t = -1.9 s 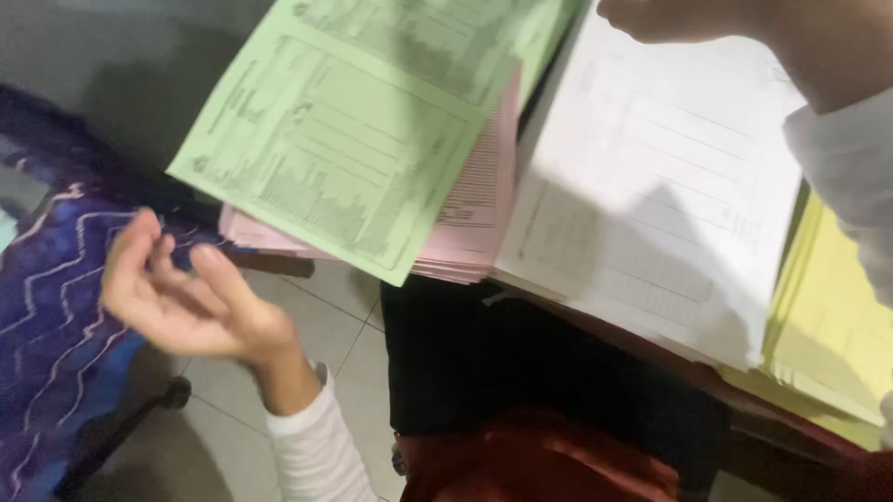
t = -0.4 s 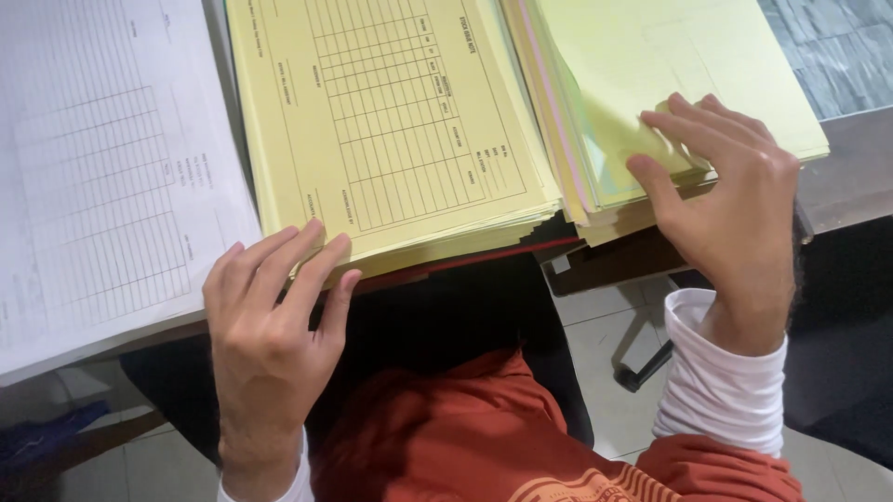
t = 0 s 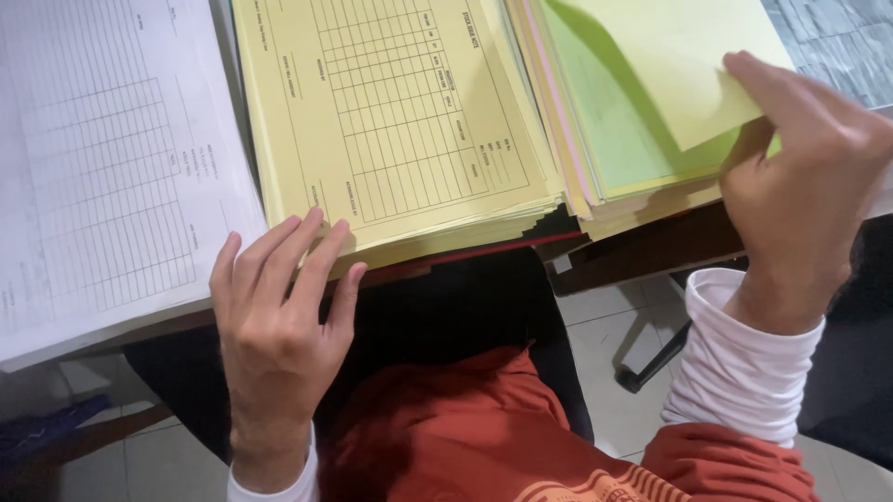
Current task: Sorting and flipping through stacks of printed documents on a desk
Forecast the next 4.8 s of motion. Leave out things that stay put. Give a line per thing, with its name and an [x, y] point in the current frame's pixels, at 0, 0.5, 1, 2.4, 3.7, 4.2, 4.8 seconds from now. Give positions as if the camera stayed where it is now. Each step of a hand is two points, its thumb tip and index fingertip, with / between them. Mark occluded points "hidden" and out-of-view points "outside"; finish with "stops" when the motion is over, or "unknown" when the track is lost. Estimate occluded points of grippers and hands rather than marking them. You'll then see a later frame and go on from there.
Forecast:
yellow form with ruled tables: [687, 56] [603, 61] [424, 88] [383, 98] stops
green printed form: hidden [603, 68] [603, 68] [603, 68] [662, 97] [672, 94] [710, 107]
left hand: [356, 254]/[345, 232] [549, 276]/[523, 273] [342, 230]/[360, 217] [350, 252]/[312, 219] [351, 260]/[319, 238] [348, 264]/[318, 239] [351, 268]/[320, 238]
right hand: [784, 110]/[738, 51] [740, 124]/[773, 74] [489, 252]/[521, 214] [613, 159]/[636, 117] [681, 182]/[661, 168] [747, 178]/[705, 169] [733, 181]/[679, 170]

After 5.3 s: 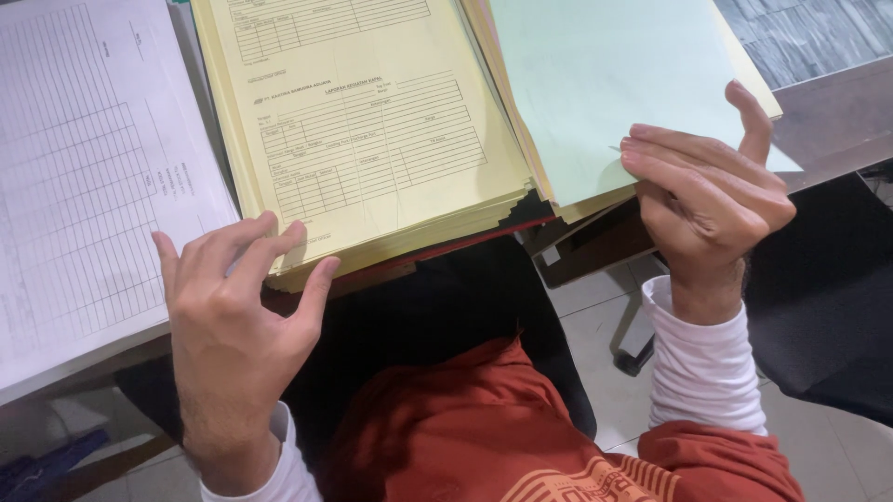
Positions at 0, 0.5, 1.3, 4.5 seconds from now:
green printed form: [621, 77] [583, 74] [638, 55] outside
left hand: [334, 264]/[300, 237] [551, 268]/[532, 225] [554, 250]/[540, 187] outside
right hand: [661, 157]/[620, 162] [596, 175]/[594, 188] [779, 4]/outside outside

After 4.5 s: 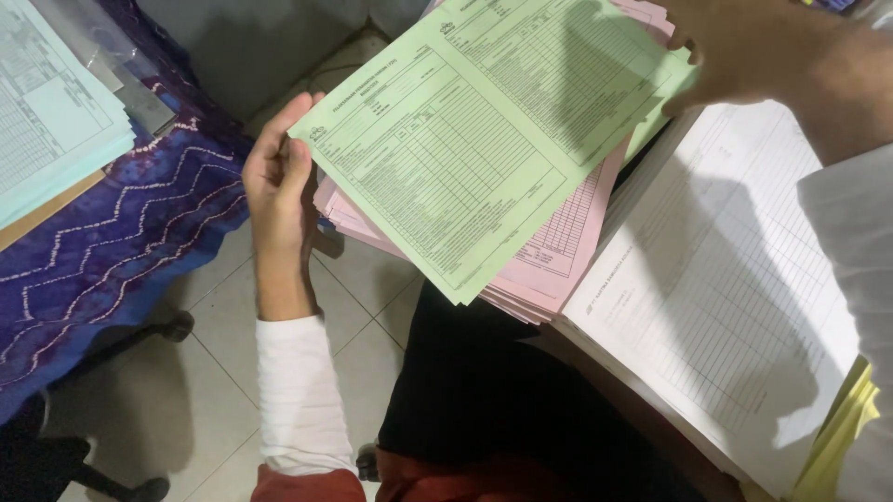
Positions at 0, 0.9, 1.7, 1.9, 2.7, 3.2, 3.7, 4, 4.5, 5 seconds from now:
white printed form: hidden hidden outside outside outside outside [781, 399] [785, 411] [753, 324] [746, 299]
left hand: [300, 144]/[302, 100] [330, 200]/[276, 178] outside outside outside outside [712, 483]/[750, 485] outside [673, 444]/[675, 334] [635, 377]/[656, 307]
right hand: [699, 106]/[714, 48] [855, 225]/[841, 142] outside outside outside outside outside outside outside/[791, 481] [732, 465]/[775, 429]

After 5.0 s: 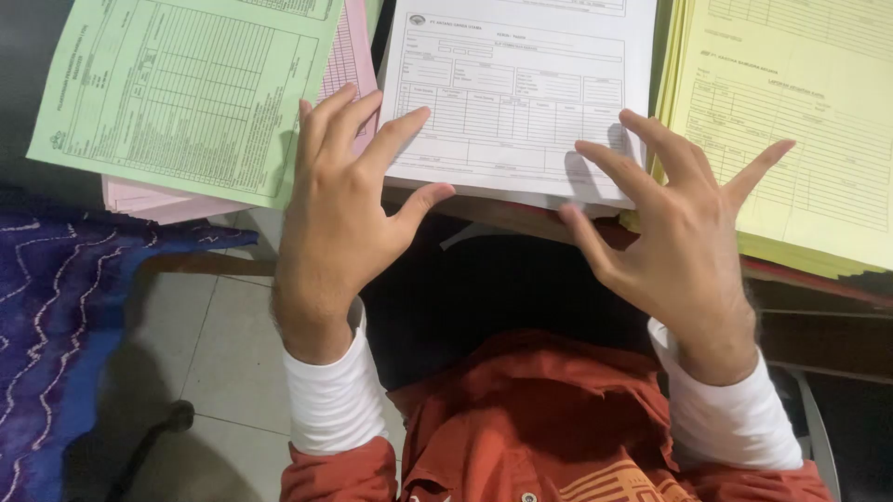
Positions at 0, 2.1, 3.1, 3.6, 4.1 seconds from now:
white printed form: [519, 63] [564, 13] stops
left hand: [451, 187]/[420, 111] outside [775, 201]/[779, 173] [777, 202]/[762, 178] outside/[854, 73]
right hand: [571, 210]/[583, 157] outside outside outside outside

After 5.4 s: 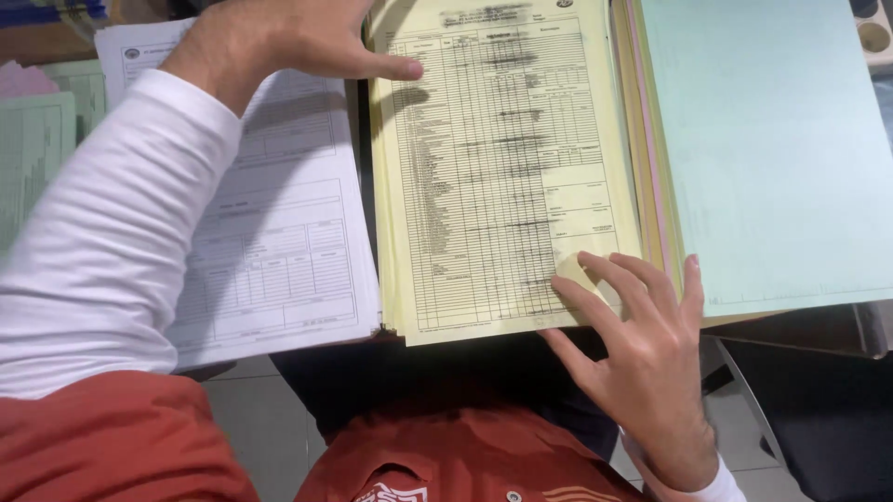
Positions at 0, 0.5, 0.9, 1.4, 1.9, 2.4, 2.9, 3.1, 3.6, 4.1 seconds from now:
pale blue-green sheet: [765, 153] [765, 153] [765, 153] [765, 153] [765, 153] [765, 153] [784, 172] [780, 174] [806, 170] [809, 156]
right hand: [543, 322]/[557, 287] [550, 342]/[573, 254] [544, 335]/[574, 246] [554, 339]/[572, 246] [544, 337]/[563, 243] [661, 287]/[709, 242] [715, 260]/[740, 228] [752, 261]/[769, 222] outside/[871, 243] [875, 250]/outside

